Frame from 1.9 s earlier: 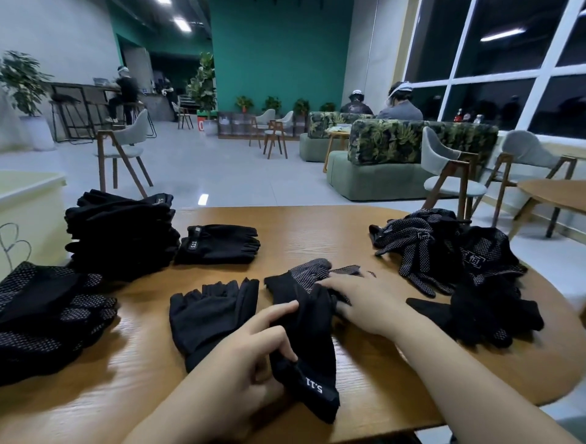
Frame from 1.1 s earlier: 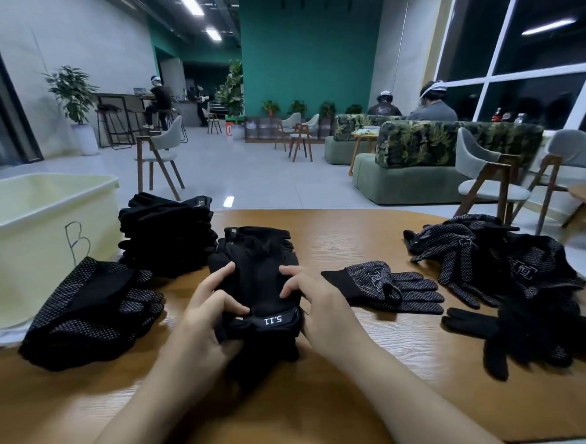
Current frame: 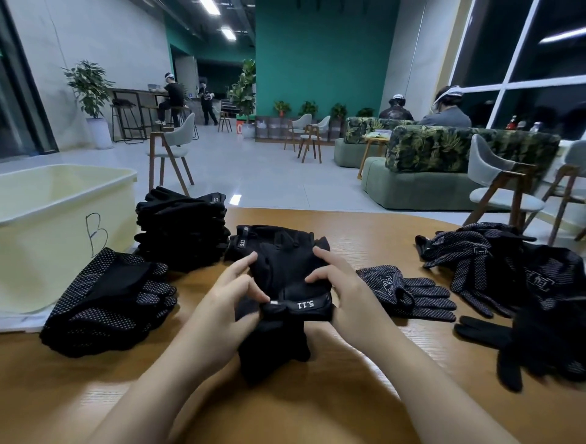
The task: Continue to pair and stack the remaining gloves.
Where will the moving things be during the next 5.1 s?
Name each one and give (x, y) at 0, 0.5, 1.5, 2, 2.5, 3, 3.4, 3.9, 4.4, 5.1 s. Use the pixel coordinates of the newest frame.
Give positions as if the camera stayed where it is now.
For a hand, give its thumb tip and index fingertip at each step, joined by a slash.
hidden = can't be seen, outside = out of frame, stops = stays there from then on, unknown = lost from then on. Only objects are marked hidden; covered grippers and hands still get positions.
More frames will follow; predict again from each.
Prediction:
black fingerless 5.11 glove: (290, 279) (318, 213) (339, 254) (339, 254) (339, 254) (339, 254) (339, 254) hidden hidden hidden
black fingerless 5.11 glove: (273, 346) (273, 346) (273, 346) (273, 346) (312, 304) (305, 293) (355, 219) (342, 247) (336, 248) (336, 248)
black dotted grip glove: (398, 293) (398, 293) (398, 293) (398, 293) (398, 293) (398, 293) (398, 293) (398, 293) (423, 289) (417, 287)
black dotted grip glove: (559, 339) (559, 339) (559, 339) (559, 339) (559, 339) (559, 339) (559, 339) (559, 339) (559, 339) (560, 327)
left hand: (256, 309)/(269, 302) (281, 291)/(291, 281) (303, 352)/(316, 308) (318, 353)/(338, 321) (319, 344)/(322, 329) (291, 320)/(304, 306) (330, 218)/(322, 217) (351, 272)/(339, 269) (397, 324)/(385, 298) (407, 326)/(410, 308)
right hand: (321, 299)/(305, 282) (333, 253)/(326, 233) (467, 345)/(465, 320) (498, 327)/(510, 306) (489, 269)/(496, 248) (473, 287)/(473, 266) (474, 285)/(473, 262) (469, 284)/(459, 272) (476, 330)/(504, 304) (505, 322)/(511, 310)

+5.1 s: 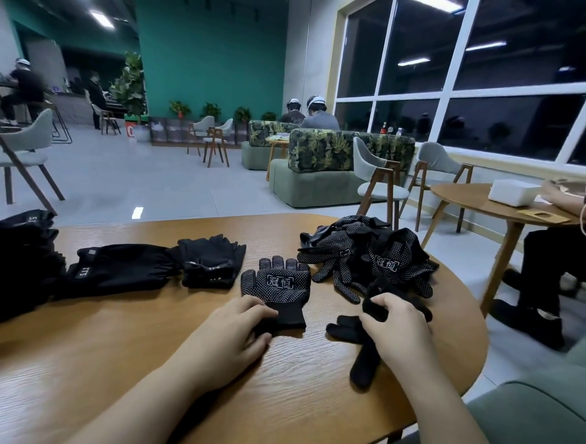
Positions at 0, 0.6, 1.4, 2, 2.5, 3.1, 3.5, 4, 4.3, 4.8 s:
black dotted grip glove: (277, 290) (243, 296) stops
black dotted grip glove: (389, 307) (235, 310) (117, 327) (98, 283) (105, 369) (90, 390) stops
black dotted grip glove: (366, 341) (366, 341) (366, 341) (366, 341) (366, 341) (366, 341) (366, 341) (369, 335) (364, 334) (332, 338)
left hand: (272, 335)/(282, 311) (276, 347)/(252, 269) (153, 315)/(174, 295) (120, 320)/(126, 316) (88, 374)/(114, 384) (168, 404)/(177, 385) (165, 405)/(214, 329) (168, 406)/(219, 335) stops
right hand: (364, 306)/(369, 293) (265, 294)/(260, 287) (208, 317)/(208, 306) (173, 336)/(159, 321) (188, 386)/(163, 372) (220, 339)/(210, 299) (359, 337)/(343, 309) (378, 317)/(401, 288) (371, 319)/(387, 294) (343, 312)/(348, 306)

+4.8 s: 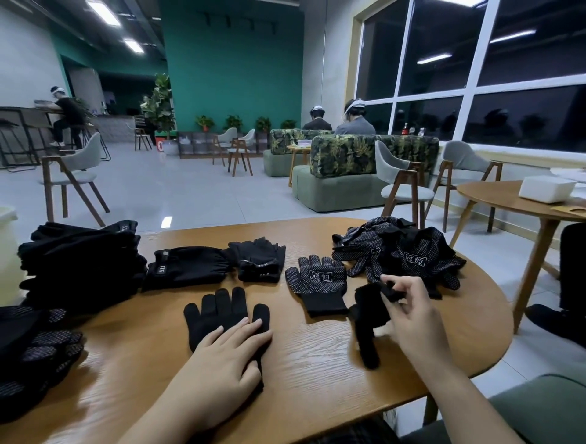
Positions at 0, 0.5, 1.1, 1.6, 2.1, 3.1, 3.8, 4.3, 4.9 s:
black dotted grip glove: (375, 309) (300, 301) (255, 320) (264, 324) (269, 322) (274, 271) (222, 295) (219, 314) (223, 320)
left hand: (254, 360)/(278, 318) (268, 352)/(265, 299) (236, 318)/(245, 313) (261, 342)/(280, 328) (250, 337)/(238, 289) (269, 268)/(280, 262) (208, 331)/(219, 316) (219, 355)/(229, 341) (220, 353)/(229, 337)
right hand: (379, 298)/(385, 291) (288, 299)/(301, 268) (261, 289)/(261, 279) (273, 304)/(280, 273) (286, 320)/(269, 295) (281, 275)/(277, 255) (243, 300)/(232, 293) (247, 330)/(231, 319) (256, 334)/(245, 332)

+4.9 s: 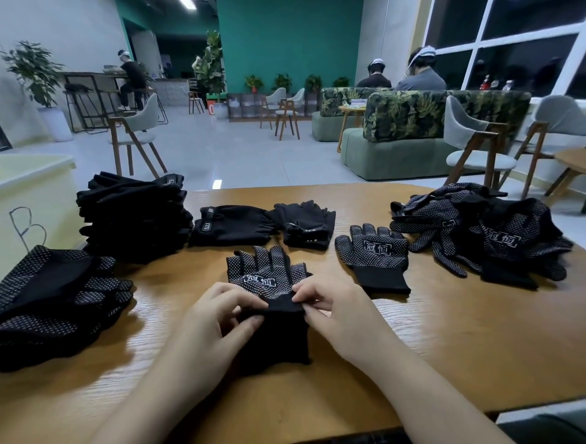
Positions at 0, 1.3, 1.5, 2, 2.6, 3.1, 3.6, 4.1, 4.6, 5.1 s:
black dotted grip glove: (268, 288) (269, 318) (271, 322) (274, 319) (274, 324) (274, 324) (274, 324) (274, 324) (271, 325) (272, 289)
left hand: (263, 323)/(273, 306) (265, 381)/(267, 373) (262, 373)/(269, 358) (242, 287)/(261, 271) (251, 284)/(251, 260) (235, 282)/(232, 285) (235, 279)/(228, 291) (277, 290)/(279, 268) (236, 383)/(278, 337) (250, 295)/(251, 298)
right hand: (303, 306)/(290, 302) (303, 314)/(288, 292) (308, 306)/(303, 304) (266, 275)/(258, 262) (255, 290)/(254, 269) (301, 315)/(296, 280) (297, 331)/(292, 292) (298, 330)/(287, 301) (296, 375)/(277, 342) (285, 268)/(294, 283)

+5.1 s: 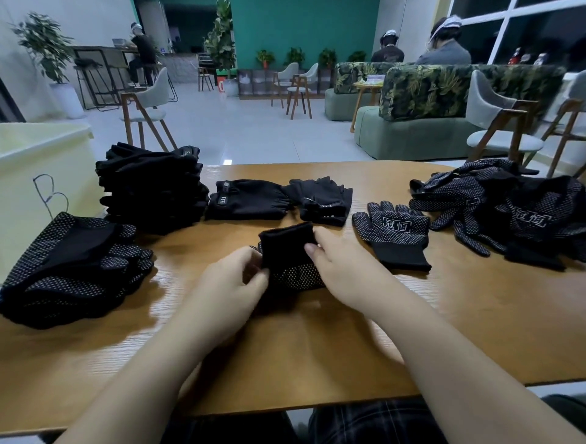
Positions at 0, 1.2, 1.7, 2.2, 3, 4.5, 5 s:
black dotted grip glove: (291, 261) (249, 270) (200, 278) (149, 239) (82, 252) stops
left hand: (270, 266)/(270, 268) (237, 242)/(220, 222) (185, 248)/(210, 224) (114, 258)/(120, 239) (29, 251)/(26, 240) (289, 245)/(295, 217) (325, 266)/(315, 214)
right hand: (304, 240)/(313, 255) (240, 280)/(233, 274) (190, 272)/(193, 203) (153, 222)/(162, 212) (82, 213)/(88, 195) (337, 244)/(326, 216) (452, 235)/(445, 215)

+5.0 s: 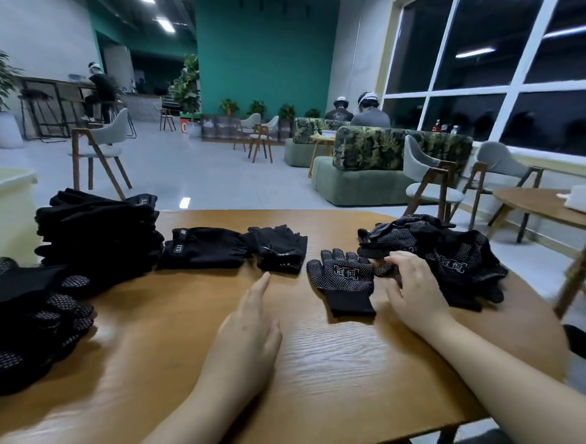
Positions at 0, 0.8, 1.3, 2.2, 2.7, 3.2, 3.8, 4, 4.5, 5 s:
black dotted grip glove: (458, 268) (453, 262) (346, 248) (271, 298) (258, 324) (269, 374) (265, 357) (266, 362) stops
left hand: (280, 317)/(271, 266) (290, 325)/(288, 279) (297, 319)/(290, 278) (269, 308)/(274, 292) (228, 362)/(247, 346) (217, 342)/(247, 351) (236, 285)/(239, 284) (227, 292)/(227, 279) (204, 310)/(221, 298) (296, 357)/(307, 317)
right hand: (393, 282)/(387, 263) (425, 278)/(438, 251) (342, 265)/(359, 218) (280, 304)/(280, 290) (284, 317)/(264, 309) (302, 315)/(282, 327) (261, 319)/(260, 292) (278, 303)/(269, 285) (354, 307)/(345, 285) (359, 284)/(355, 280)

